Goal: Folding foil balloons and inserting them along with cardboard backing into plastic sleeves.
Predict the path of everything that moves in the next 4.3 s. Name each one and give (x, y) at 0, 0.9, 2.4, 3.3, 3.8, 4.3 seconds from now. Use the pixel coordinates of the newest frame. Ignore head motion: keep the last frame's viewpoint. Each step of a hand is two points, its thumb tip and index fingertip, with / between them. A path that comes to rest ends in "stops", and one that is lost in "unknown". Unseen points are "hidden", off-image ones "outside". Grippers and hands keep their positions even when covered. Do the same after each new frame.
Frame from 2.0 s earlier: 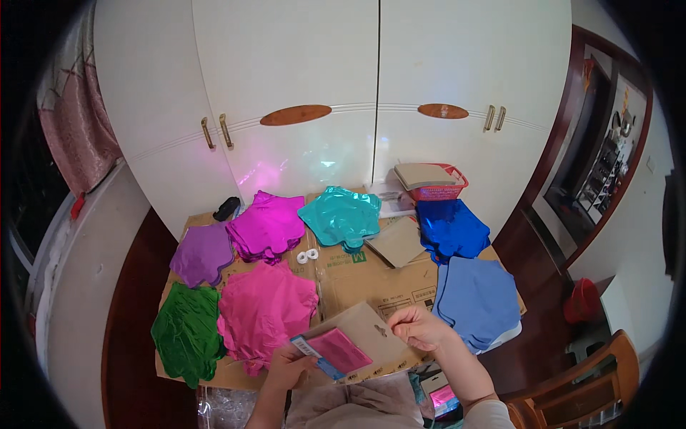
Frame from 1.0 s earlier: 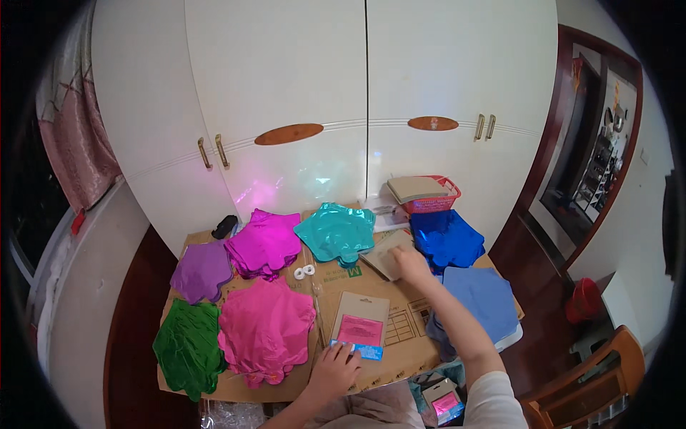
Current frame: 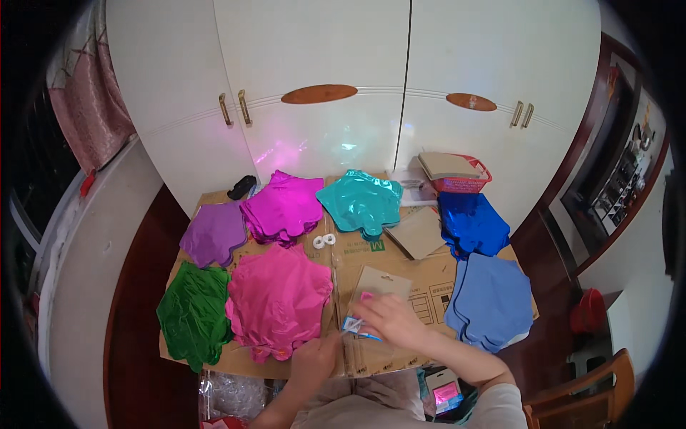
plastic sleeve packed with cardboard and folded balloons: (377, 304) (377, 303) (374, 306) (371, 321) (374, 318) (382, 320)
left hand: (334, 347)/(335, 336) (339, 359)/(337, 359) (391, 354)/(388, 348) (349, 365)/(352, 360) (355, 348)/(341, 343) (355, 353)/(352, 350)
right hand: (367, 328)/(359, 312) (373, 339)/(371, 320) (386, 337)/(370, 323) (395, 360)/(396, 352) (390, 349)/(397, 325) (400, 348)/(401, 347)

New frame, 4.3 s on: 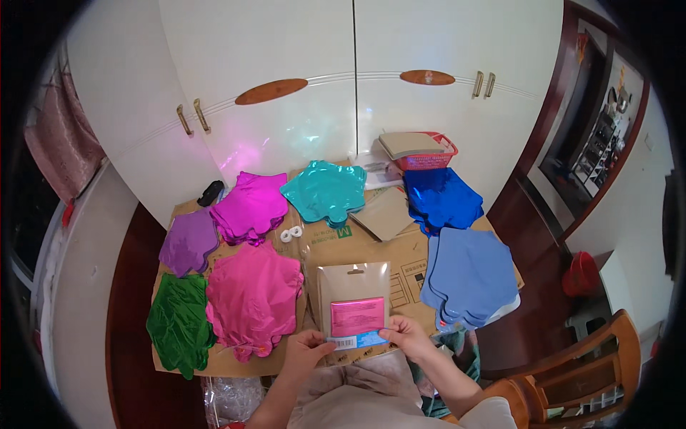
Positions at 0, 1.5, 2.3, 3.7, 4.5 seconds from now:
pink foil balloon: (254, 295) (254, 295) (254, 295) (252, 292) (291, 243)
left hand: (333, 342)/(330, 340) (249, 381)/(248, 380) (251, 403)/(252, 401) (231, 338)/(227, 330) (253, 346)/(243, 323)
right hand: (378, 332)/(379, 331) (403, 383)/(403, 379) (246, 348)/(240, 342) (243, 331)/(244, 324) (326, 223)/(323, 221)

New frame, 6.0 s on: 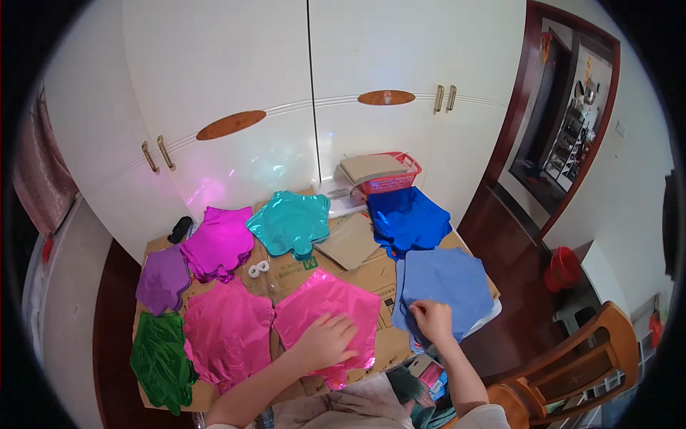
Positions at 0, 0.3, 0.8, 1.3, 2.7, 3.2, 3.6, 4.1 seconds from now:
light blue foil balloon: (446, 290) (446, 290) (460, 287) (541, 196) (441, 228) (407, 124) (294, 211) (285, 217)
dark blue foil balloon: (408, 220) (408, 220) (408, 220) (408, 220) (421, 208) (411, 103) (260, 219) (253, 229)
teal foil balloon: (289, 222) (289, 222) (289, 222) (289, 222) (289, 222) (289, 222) (289, 222) (272, 198)
left hand: (354, 354)/(356, 326) (397, 322)/(405, 295) (400, 319)/(414, 306) (403, 325)/(413, 309) (377, 248)/(384, 238) (364, 254)/(364, 241) (264, 266)/(261, 254) (272, 280)/(271, 270)
right hand: (413, 306)/(416, 306) (415, 304)/(422, 302) (481, 289)/(477, 288) (507, 204)/(510, 195) (442, 207)/(443, 211) (383, 165)/(377, 155) (286, 248)/(288, 245) (286, 254)/(287, 252)

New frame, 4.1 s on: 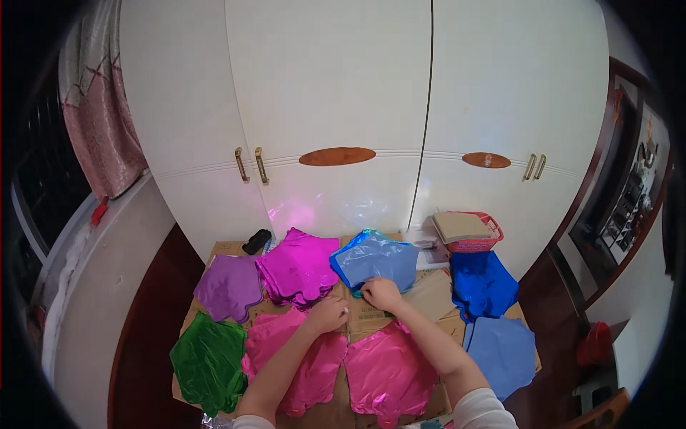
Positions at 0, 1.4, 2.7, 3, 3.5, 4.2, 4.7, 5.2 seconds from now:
light blue foil balloon: (379, 265) (335, 223) (317, 260) (328, 259) (319, 183) (241, 281) (241, 282) (247, 279)
dark blue foil balloon: (338, 263) hidden hidden (288, 256) (252, 272) (204, 292) (204, 291) (208, 286)
magenta foil balloon: (298, 266) (298, 266) (279, 257) (287, 260) (313, 178) (203, 284) (203, 285) (206, 279)
purple foil balloon: (228, 286) (228, 286) (228, 286) (228, 286) (228, 286) hidden hidden (212, 299)
left hand: (347, 316)/(347, 306) (311, 298)/(306, 290) (286, 299)/(283, 286) (293, 300)/(288, 289) (294, 301)/(286, 289) (216, 331)/(210, 323) (220, 325)/(213, 311) (225, 319)/(224, 312)
right hand: (364, 293)/(365, 292) (314, 253)/(312, 251) (290, 289)/(298, 284) (299, 273)/(303, 273) (308, 189)/(311, 188) (227, 319)/(230, 316) (225, 311)/(228, 307) (224, 303)/(230, 301)

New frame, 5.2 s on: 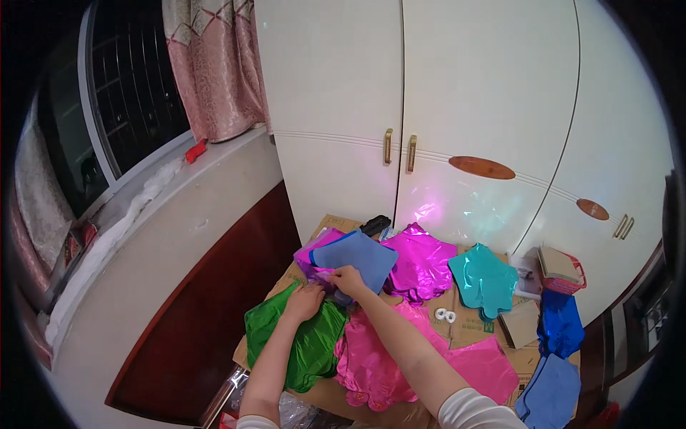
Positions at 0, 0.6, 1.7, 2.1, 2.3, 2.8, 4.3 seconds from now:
light blue foil balloon: (357, 261) hidden (308, 330) (310, 329) (310, 328) (303, 328) (520, 379)
dark blue foil balloon: (314, 256) hidden (261, 331) (262, 332) (260, 328) (254, 331) hidden
magenta foil balloon: (311, 249) (376, 180) (252, 329) (252, 330) (251, 327) (247, 331) (490, 387)
purple foil balloon: (314, 270) (371, 218) hidden hidden hidden hidden hidden
green foil balloon: (297, 338) (297, 338) (297, 338) (260, 362) (260, 366) (266, 374) (538, 346)
left hand: (322, 294)/(321, 286) (327, 296)/(331, 285) (255, 363)/(248, 358) (261, 365)/(260, 364) (261, 366)/(263, 367) (261, 364)/(263, 363) (399, 391)/(396, 364)
right hand: (325, 278)/(331, 277) (403, 197)/(404, 205) (277, 365)/(274, 361) (279, 369)/(273, 362) (280, 366)/(279, 361) (275, 364)/(278, 363) (478, 415)/(482, 411)

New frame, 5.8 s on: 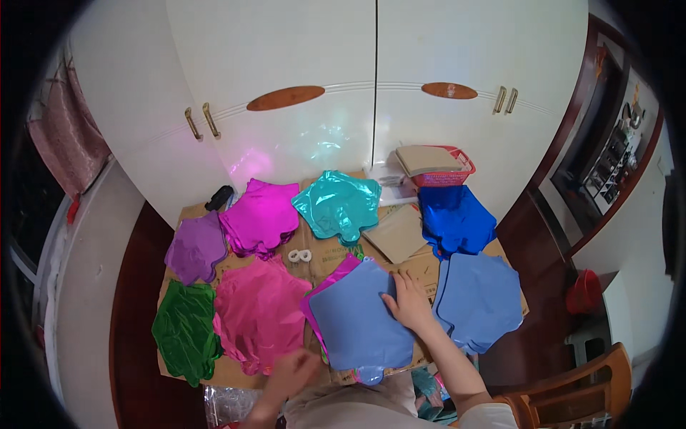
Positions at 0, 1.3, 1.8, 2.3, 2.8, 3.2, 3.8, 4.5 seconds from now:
light blue foil balloon: (362, 319) (381, 347) (375, 349) (368, 347) (369, 346) (368, 345) (367, 343) (361, 345)
magenta foil balloon: (313, 297) (348, 301) (345, 301) (334, 307) (336, 306) (336, 307) (331, 307) (329, 307)
left hand: (316, 360)/(313, 357) (368, 394)/(378, 393) (358, 393)/(364, 392) (347, 381)/(372, 395) (367, 388)/(382, 396) stops
right hand: (387, 294)/(397, 273) (368, 290)/(371, 275) (348, 288)/(352, 289) (367, 281)/(371, 280) (362, 278)/(366, 278) (362, 280)/(371, 278) (373, 280)/(371, 275) (369, 299)/(365, 284)

